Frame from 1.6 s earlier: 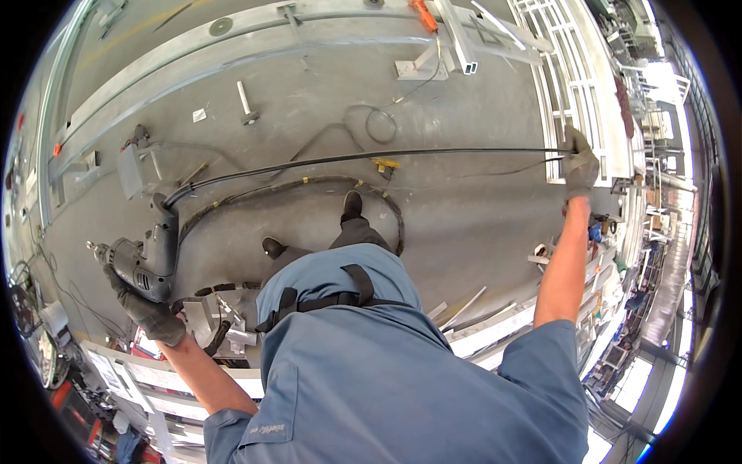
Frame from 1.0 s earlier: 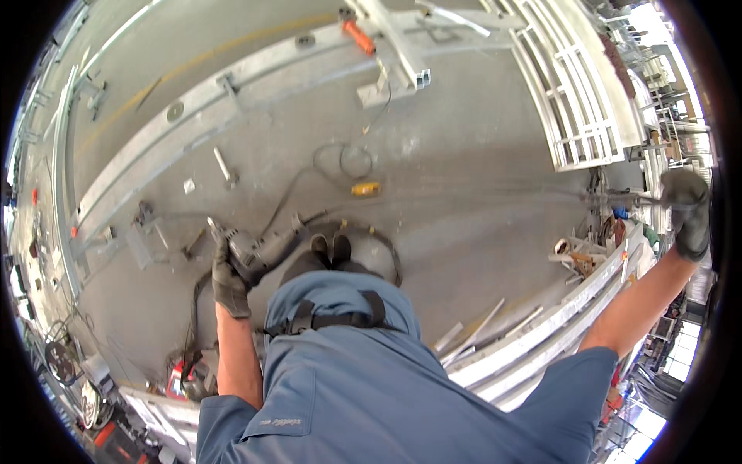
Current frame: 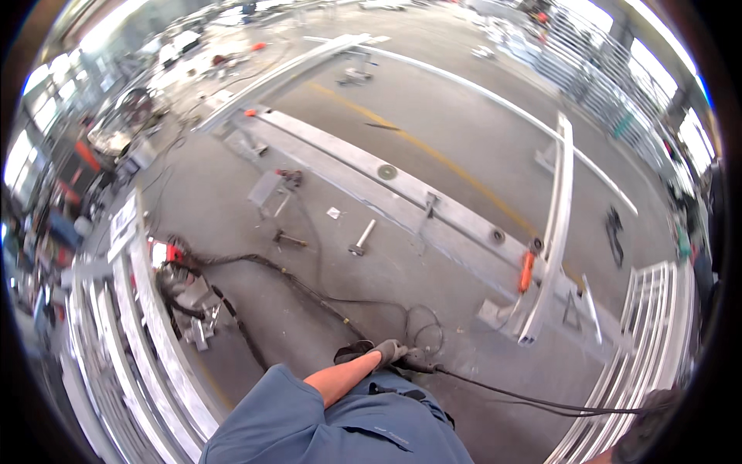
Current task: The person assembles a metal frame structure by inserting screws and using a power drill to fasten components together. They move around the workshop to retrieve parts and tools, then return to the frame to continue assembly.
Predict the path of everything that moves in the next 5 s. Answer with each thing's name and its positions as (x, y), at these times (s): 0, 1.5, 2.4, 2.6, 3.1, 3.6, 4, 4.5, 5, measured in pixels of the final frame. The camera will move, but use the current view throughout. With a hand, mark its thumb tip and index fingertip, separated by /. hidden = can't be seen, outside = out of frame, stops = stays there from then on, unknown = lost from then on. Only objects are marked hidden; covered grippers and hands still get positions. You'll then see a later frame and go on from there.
dark corded power drill: (415, 362) (450, 382) stops
left hand: (408, 349)/(403, 351) (325, 397)/(321, 397) (297, 422)/(296, 422) (281, 426)/(281, 427) (266, 397)/(268, 400) (218, 336)/(220, 342) (184, 288)/(186, 295) (138, 240)/(122, 241) (139, 251)/(125, 248)

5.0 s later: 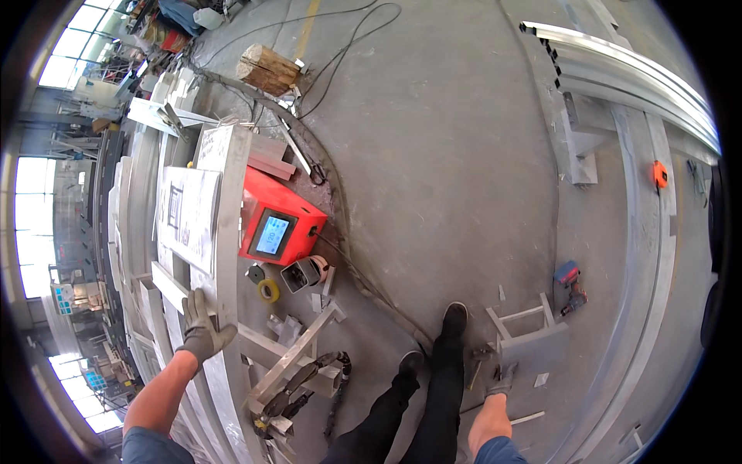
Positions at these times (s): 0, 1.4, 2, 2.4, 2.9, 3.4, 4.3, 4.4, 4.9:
small gray metal stool: (531, 348) (281, 15) (276, 27) stops
left hand: (230, 332)/(196, 291) (217, 328)/(197, 309) (202, 164)/(201, 181) (215, 112)/(218, 119) (233, 34)/(236, 37) outside (568, 45)/(565, 51) (584, 62)/(580, 66) (549, 105)/(540, 101)
right hand: (518, 360)/(509, 357) (301, 20)/(309, 27) (317, 57)/(325, 61) outside/(375, 6) (363, 99)/(365, 122) (390, 179)/(385, 204) (355, 200)/(354, 215) (359, 216)/(355, 226) (350, 321)/(351, 315)

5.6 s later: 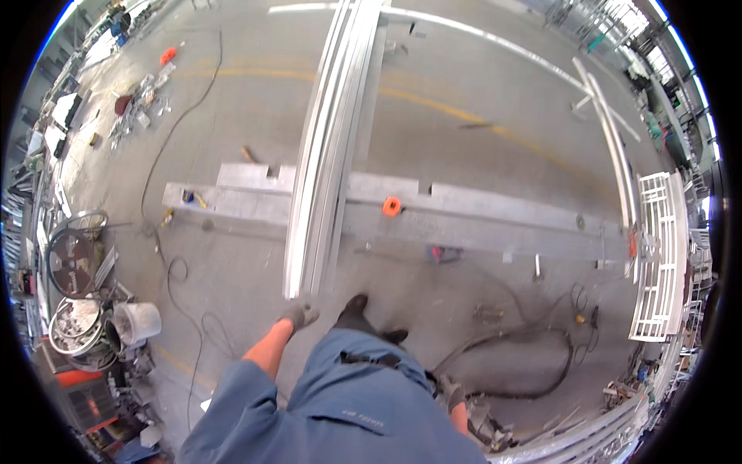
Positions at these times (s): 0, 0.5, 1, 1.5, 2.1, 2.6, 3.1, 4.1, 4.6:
left hand: (319, 314)/(309, 306) (307, 318)/(296, 315) (313, 319)/(301, 312) (327, 323)/(311, 312) (295, 343)/(286, 342) (359, 280)/(353, 271) (422, 312)/(421, 298) (381, 380)/(385, 378) (354, 381)/(363, 375)
right hand: (441, 376)/(440, 375) (444, 354)/(442, 353) (444, 361)/(443, 361) (440, 365)/(440, 366) (443, 335)/(443, 339) (406, 362)/(408, 362) (422, 398)/(415, 397) (281, 302)/(284, 294) (218, 319)/(220, 313)

